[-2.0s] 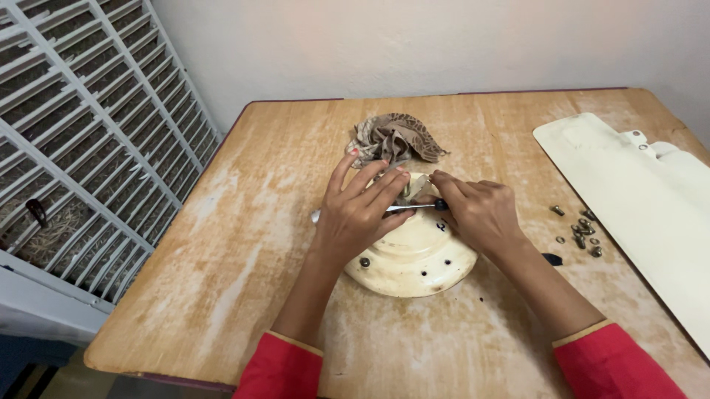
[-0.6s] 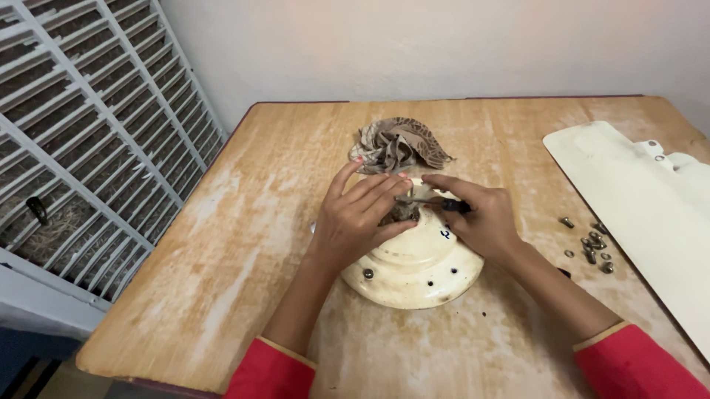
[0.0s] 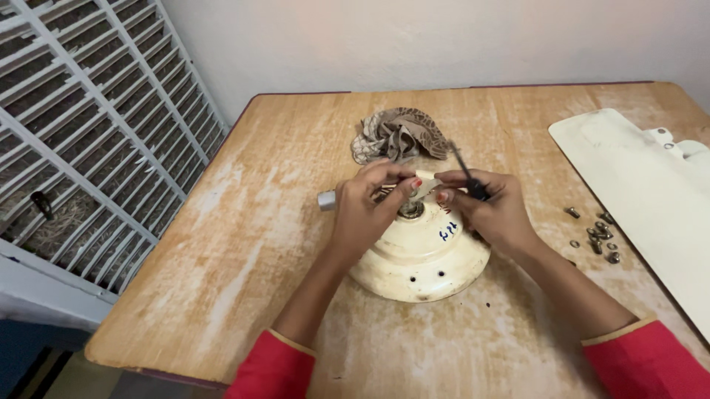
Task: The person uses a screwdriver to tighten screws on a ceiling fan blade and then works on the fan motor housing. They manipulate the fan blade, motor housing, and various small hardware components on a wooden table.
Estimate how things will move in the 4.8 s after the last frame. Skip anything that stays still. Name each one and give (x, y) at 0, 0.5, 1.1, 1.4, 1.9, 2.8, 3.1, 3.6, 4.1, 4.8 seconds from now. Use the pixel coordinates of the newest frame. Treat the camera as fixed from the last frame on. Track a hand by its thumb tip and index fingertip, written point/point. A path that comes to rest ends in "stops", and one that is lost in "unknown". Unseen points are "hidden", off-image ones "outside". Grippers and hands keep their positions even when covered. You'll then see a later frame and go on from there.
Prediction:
black-handled screwdriver: (470, 181) (471, 181) (462, 192) (465, 190) (460, 191) (451, 196) (448, 197) (443, 197) (444, 200) (443, 207)
left hand: (414, 184)/(408, 171) (412, 178)/(421, 173) (412, 183)/(421, 177) (410, 203)/(408, 172) (404, 211)/(402, 190) (406, 212)/(395, 195) (407, 217)/(401, 196) (380, 209)/(390, 192) (406, 218)/(399, 192) (402, 218)/(399, 195)
right hand: (443, 195)/(441, 182) (443, 192)/(439, 179) (443, 197)/(438, 178) (448, 197)/(439, 177) (446, 198)/(440, 178) (426, 209)/(428, 178) (428, 207)/(428, 180) (428, 207)/(428, 180) (429, 211)/(431, 180) (432, 215)/(433, 181)

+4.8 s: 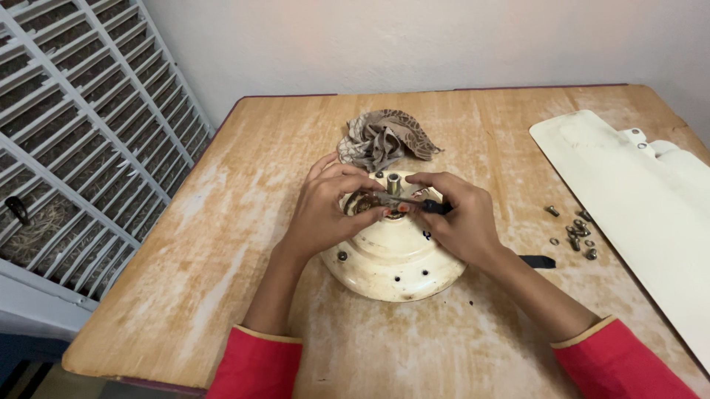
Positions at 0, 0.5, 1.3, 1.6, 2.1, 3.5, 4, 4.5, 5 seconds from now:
black-handled screwdriver: (423, 204) (420, 205) (415, 219) (412, 222) (411, 223) (418, 205) (421, 201) (421, 204) (420, 207)
left hand: (382, 215)/(379, 192) (386, 215)/(380, 188) (385, 213)/(377, 187) (384, 214)/(375, 188) (367, 207)/(370, 181) (378, 214)/(378, 182) stops
right hand: (413, 212)/(412, 178) (417, 211)/(411, 177) (415, 216)/(408, 191) (419, 216)/(405, 194) (412, 220)/(403, 197) (415, 210)/(415, 180) (408, 206)/(415, 176) (408, 208)/(419, 179) (410, 210)/(421, 182)

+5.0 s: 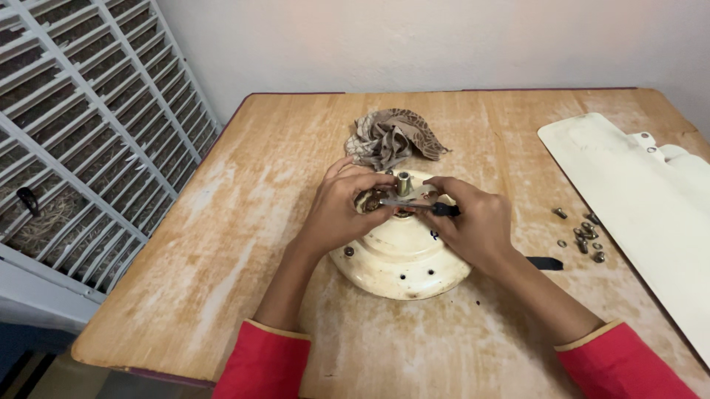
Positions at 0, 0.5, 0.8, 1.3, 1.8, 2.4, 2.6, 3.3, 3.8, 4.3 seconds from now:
black-handled screwdriver: (430, 207) (428, 212) (429, 212) (431, 205) (435, 203) (437, 203) (462, 184) (465, 233) (461, 243) (455, 242)
left hand: (392, 212)/(392, 182) (387, 215)/(393, 183) (386, 216)/(393, 183) (395, 216)/(392, 188) (395, 212)/(387, 189) (396, 210)/(383, 193) (398, 212)/(386, 191) (397, 207)/(382, 192) stops
right hand: (420, 210)/(432, 182) (420, 212)/(428, 184) (417, 213)/(425, 180) (418, 209)/(423, 178) (414, 206)/(435, 177) (415, 210)/(435, 179) (438, 187)/(457, 173) (472, 243)/(476, 230) (462, 250)/(466, 237) (459, 252)/(462, 239)

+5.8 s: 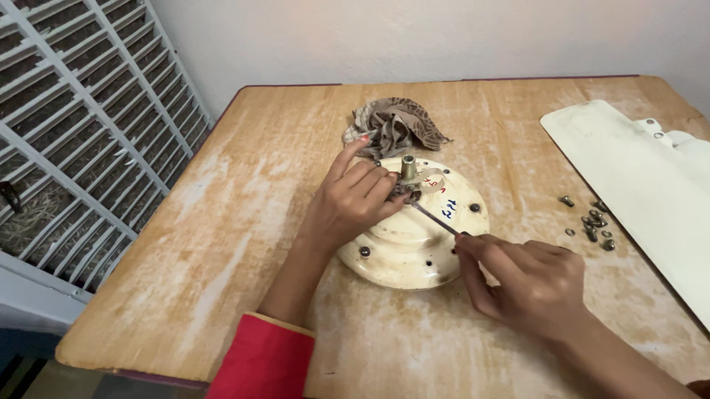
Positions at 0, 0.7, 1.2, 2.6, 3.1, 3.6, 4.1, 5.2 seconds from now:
black-handled screwdriver: (450, 229) (455, 221) (454, 219) (460, 214) (459, 218) stops
right hand: (468, 248)/(466, 243) (468, 241)/(470, 236) (467, 240)/(470, 235) (482, 240)/(472, 227) (479, 241)/(476, 224) (475, 244)/(472, 226) (476, 246)/(470, 230) (473, 252)/(465, 229)

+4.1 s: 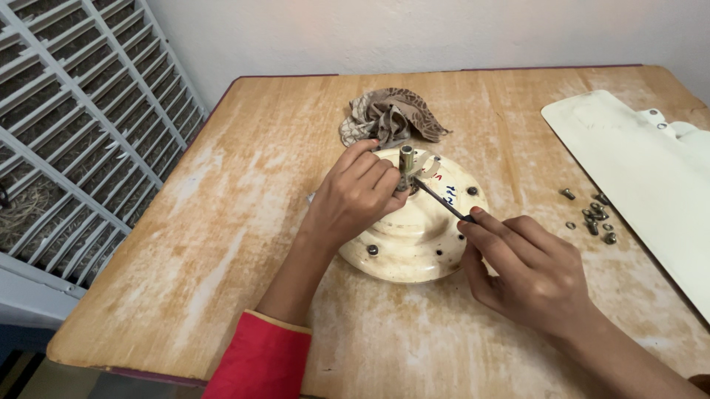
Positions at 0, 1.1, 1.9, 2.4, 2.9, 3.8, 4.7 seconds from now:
right hand: (476, 240)/(470, 224) (473, 246)/(465, 222) (470, 244)/(464, 220) (479, 237)/(471, 215) (474, 236)/(471, 215) (473, 234)/(467, 212) (491, 270)/(461, 221)

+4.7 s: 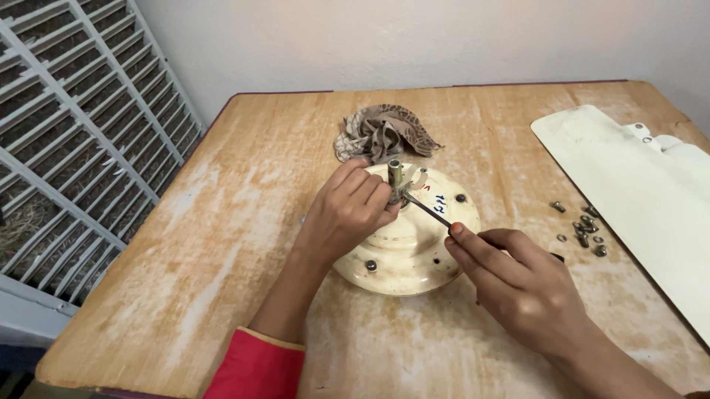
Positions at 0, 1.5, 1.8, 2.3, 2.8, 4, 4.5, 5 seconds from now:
right hand: (482, 285)/(451, 237) (482, 270)/(456, 221) (486, 263)/(454, 221) (474, 253)/(446, 225) (473, 250)/(465, 221) (468, 253)/(458, 223) (483, 268)/(457, 223) (484, 253)/(457, 221)

